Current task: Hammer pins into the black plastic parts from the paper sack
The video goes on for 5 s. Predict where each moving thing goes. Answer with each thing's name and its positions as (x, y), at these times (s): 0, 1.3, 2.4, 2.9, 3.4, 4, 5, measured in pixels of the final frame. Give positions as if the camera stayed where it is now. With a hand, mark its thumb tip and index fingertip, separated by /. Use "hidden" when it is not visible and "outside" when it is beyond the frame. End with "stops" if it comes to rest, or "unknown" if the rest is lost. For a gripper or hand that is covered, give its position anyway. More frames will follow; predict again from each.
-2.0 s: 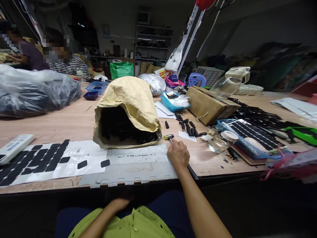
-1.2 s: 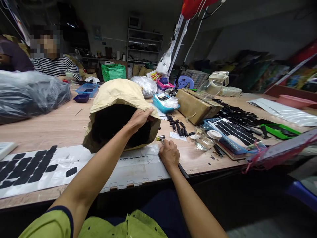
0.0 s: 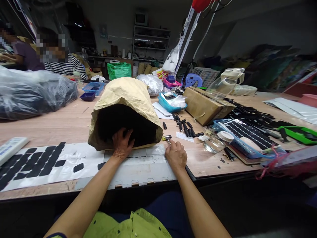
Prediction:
small hammer with yellow-green face: (168, 141) (169, 141) (169, 141) (169, 141) (169, 142) (174, 149) (141, 161)
black plastic part: hidden (131, 142) (131, 157) stops
left hand: (132, 140)/(131, 131) (134, 142)/(134, 139) (133, 159)/(133, 156) stops
right hand: (170, 147)/(170, 141) (170, 146)/(170, 141) (170, 147)/(170, 141) (170, 147)/(170, 141) (170, 146)/(170, 140) (174, 154)/(172, 145) (146, 165)/(141, 156)

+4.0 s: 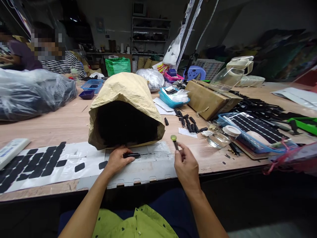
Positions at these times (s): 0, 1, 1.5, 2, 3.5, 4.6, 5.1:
small hammer with yellow-green face: (176, 146) (142, 159) (158, 152) (158, 151) (158, 151) (143, 158) (169, 149)
left hand: (134, 158)/(133, 154) (133, 158)/(133, 155) (134, 155)/(133, 153) (133, 196)/(134, 192) (134, 156)/(135, 153) stops
right hand: (176, 151)/(174, 143) (147, 164)/(142, 154) (165, 157)/(161, 150) (164, 157)/(161, 150) (163, 157)/(160, 150) (146, 162)/(141, 153) (173, 154)/(170, 148)

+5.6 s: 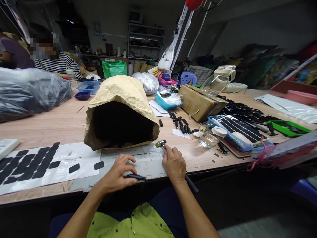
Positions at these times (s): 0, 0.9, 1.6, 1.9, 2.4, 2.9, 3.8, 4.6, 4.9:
small hammer with yellow-green face: (163, 147) (164, 148) (164, 148) (164, 148) (161, 151) (134, 160) (153, 153) stops
black plastic part: (136, 177) (132, 200) hidden hidden hidden hidden hidden hidden hidden
black plastic part: hidden hidden (108, 145) (127, 154) (129, 157) (124, 156) (129, 157) hidden hidden
left hand: (136, 180)/(137, 177) (136, 207)/(138, 199) (112, 146)/(111, 143) (127, 156)/(127, 154) (130, 158)/(130, 155) (130, 158)/(130, 155) (130, 158)/(130, 156) (133, 202)/(133, 191) (134, 180)/(137, 174)
right hand: (168, 153)/(166, 146) (168, 153)/(166, 146) (168, 153)/(166, 146) (167, 153)/(166, 146) (163, 155)/(160, 148) (139, 164)/(133, 156) (159, 157)/(156, 151) stops

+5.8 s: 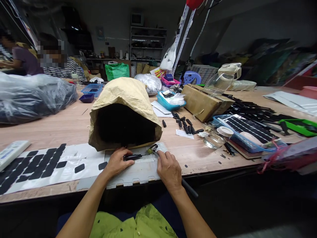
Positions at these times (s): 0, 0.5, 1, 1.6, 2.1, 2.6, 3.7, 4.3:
small hammer with yellow-green face: (156, 153) (139, 159) (140, 161) (154, 154) (154, 153) (155, 154) (155, 154) (147, 157)
left hand: (133, 160)/(133, 156) (133, 159)/(134, 156) (133, 159)/(134, 156) (135, 163)/(135, 161) (140, 187)/(139, 199) unknown
right hand: (162, 157)/(158, 152) (143, 164)/(137, 156) (144, 165)/(138, 157) (161, 157)/(158, 152) (160, 157)/(158, 153) (160, 158)/(158, 153) (160, 157)/(158, 153) (151, 160)/(146, 153)

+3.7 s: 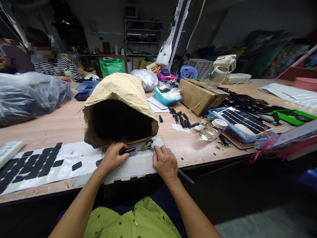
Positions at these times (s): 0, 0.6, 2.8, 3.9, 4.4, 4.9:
small hammer with yellow-green face: (152, 149) (143, 152) (157, 146) (156, 146) (137, 155) (136, 155)
left hand: (127, 152)/(127, 149) (130, 155)/(130, 151) (130, 190)/(130, 186) (129, 155)/(127, 152) (128, 154)/(129, 151) (128, 154)/(129, 151)
right hand: (156, 152)/(154, 148) (147, 155)/(142, 148) (161, 150)/(158, 145) (162, 150)/(159, 146) (140, 159)/(135, 151) (140, 158)/(134, 151)

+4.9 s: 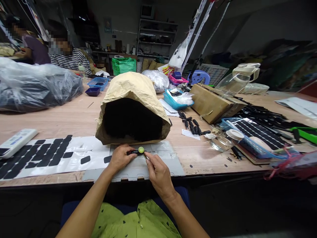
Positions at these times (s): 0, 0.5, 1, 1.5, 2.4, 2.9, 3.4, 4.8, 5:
small hammer with yellow-green face: (145, 156) (165, 151) (165, 150) (165, 150) (165, 150) (163, 151) (141, 157) (162, 150) (161, 151)
black plastic part: (133, 152) (138, 154) (148, 199) hidden hidden hidden hidden hidden hidden
black plastic part: hidden hidden hidden hidden (130, 135) (137, 152) (133, 152) hidden hidden
left hand: (136, 154)/(137, 151) (137, 155)/(138, 152) (147, 198)/(147, 204) unknown
right hand: (149, 160)/(144, 152) (170, 154)/(167, 150) (170, 154)/(169, 150) (170, 154)/(169, 150) (169, 153)/(168, 150) (165, 155)/(161, 151) (146, 160)/(141, 151) (167, 155)/(164, 149) (167, 155)/(164, 149)

